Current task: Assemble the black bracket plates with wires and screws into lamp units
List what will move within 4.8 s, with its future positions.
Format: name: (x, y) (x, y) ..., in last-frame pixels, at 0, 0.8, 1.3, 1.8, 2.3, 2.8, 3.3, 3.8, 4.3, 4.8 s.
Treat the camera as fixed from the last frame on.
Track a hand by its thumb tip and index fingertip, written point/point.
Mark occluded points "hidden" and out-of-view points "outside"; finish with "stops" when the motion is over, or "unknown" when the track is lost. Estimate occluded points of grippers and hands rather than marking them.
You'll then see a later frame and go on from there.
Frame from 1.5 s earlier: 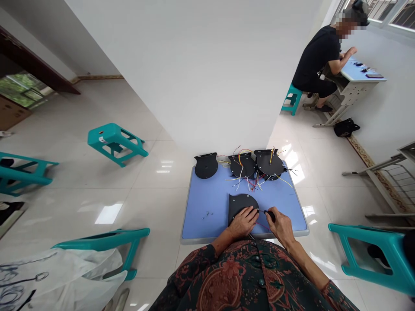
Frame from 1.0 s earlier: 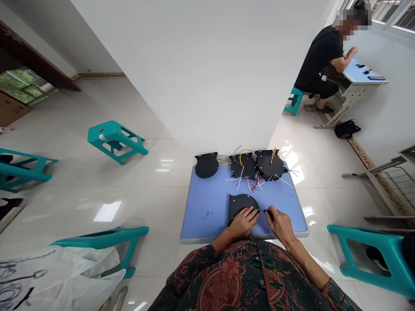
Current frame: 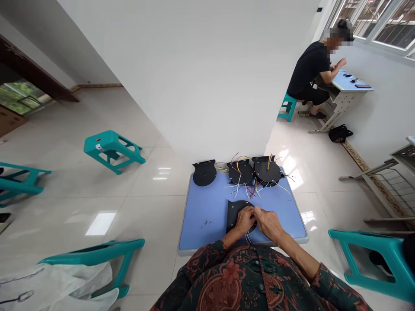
right hand: (259, 217)/(256, 215) (264, 216)/(257, 216) (262, 212)/(259, 212) (261, 210)/(261, 211) (259, 210)/(261, 210) (260, 208)/(262, 208) (262, 209)/(261, 210) (261, 213)/(259, 213) stops

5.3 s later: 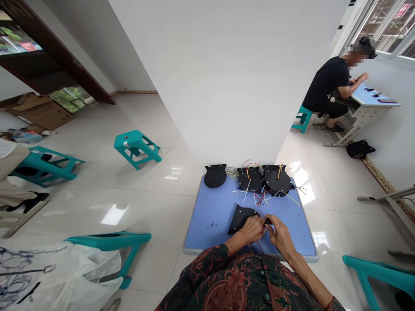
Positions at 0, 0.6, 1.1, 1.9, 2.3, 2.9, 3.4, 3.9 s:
small black screwdriver: (268, 221) (267, 223) (275, 222) (264, 211) (262, 207) (258, 207) (254, 206) hidden
left hand: (265, 229)/(264, 225) (263, 232)/(263, 229) (267, 231)/(265, 228) (209, 222)/(210, 223) (213, 218)/(214, 216) (244, 211)/(247, 210) (254, 208)/(256, 213) (255, 211)/(258, 213)
right hand: (268, 224)/(263, 218) (269, 225)/(261, 220) (276, 222)/(271, 218) (264, 209)/(262, 206) (262, 207)/(258, 205) (259, 209)/(253, 206) (256, 209)/(251, 203) (259, 211)/(253, 212)

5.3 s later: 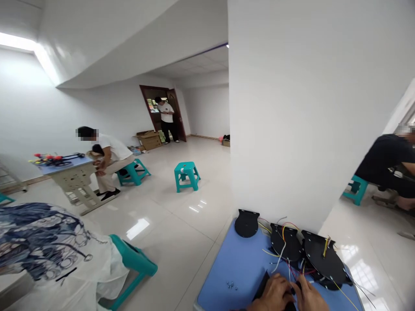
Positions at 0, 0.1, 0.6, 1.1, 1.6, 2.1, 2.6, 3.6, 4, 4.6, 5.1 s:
black bracket plate unit with wires: (278, 298) (278, 309) outside outside outside (278, 310) outside outside outside outside (276, 304)
small black screwdriver: hidden hidden (297, 288) (295, 288) (295, 288) (296, 290) (299, 290) (299, 289) (301, 287) (311, 289) (307, 286)
left hand: (298, 298)/(296, 297) (296, 297)/(293, 296) (292, 295)/(292, 299) (294, 297)/(291, 299) (292, 293)/(292, 297) (292, 296)/(291, 299) (290, 296)/(292, 298) (288, 297)/(290, 300) (291, 298)/(294, 294) (292, 295)/(290, 292) (266, 286)/(264, 285)
right hand: (295, 281)/(293, 281) (299, 286)/(292, 284) (304, 292)/(296, 290) (301, 292)/(292, 287) (301, 293)/(292, 292) (303, 295)/(292, 292) (307, 298)/(292, 285) (300, 290)/(293, 283) (300, 287)/(293, 274) (312, 289)/(306, 277) (307, 286)/(305, 278)

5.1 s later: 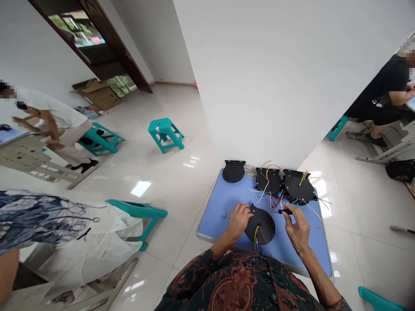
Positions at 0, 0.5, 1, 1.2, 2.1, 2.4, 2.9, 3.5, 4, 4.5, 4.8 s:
left hand: (252, 214)/(250, 213) (219, 217)/(219, 216) (245, 216)/(250, 215) (254, 210)/(260, 212) (262, 213)/(269, 210) (272, 220)/(277, 217) (274, 215)/(277, 217) stops
right hand: (284, 212)/(283, 207) (278, 213)/(275, 209) (282, 216)/(278, 212) (283, 218)/(280, 213) (284, 216)/(279, 210) (282, 216)/(276, 211) (279, 213)/(278, 207) (280, 213)/(275, 213) (282, 217)/(275, 217) (283, 215)/(277, 211) (283, 214)/(277, 211)

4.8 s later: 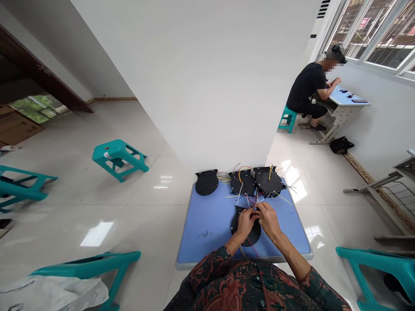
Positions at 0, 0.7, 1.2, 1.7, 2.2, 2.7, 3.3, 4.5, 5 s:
small black screwdriver: (256, 209) (256, 211) (259, 210) (258, 209) (261, 212) (268, 212) (254, 208) (240, 207) (243, 206)
left hand: (254, 215)/(256, 215) (255, 216)/(258, 216) (253, 215)/(256, 216) (252, 216)/(256, 215) (256, 216)/(255, 213) (234, 220)/(234, 221) (204, 232)/(206, 230) (239, 213)/(242, 210) (239, 211)/(243, 213)
right hand: (259, 210)/(253, 209) (259, 211)/(250, 210) (258, 211)/(255, 207) (259, 211)/(253, 207) (264, 212)/(256, 208) (269, 211)/(267, 208) (251, 207)/(249, 204) (245, 208)/(238, 209) (242, 205)/(239, 203)

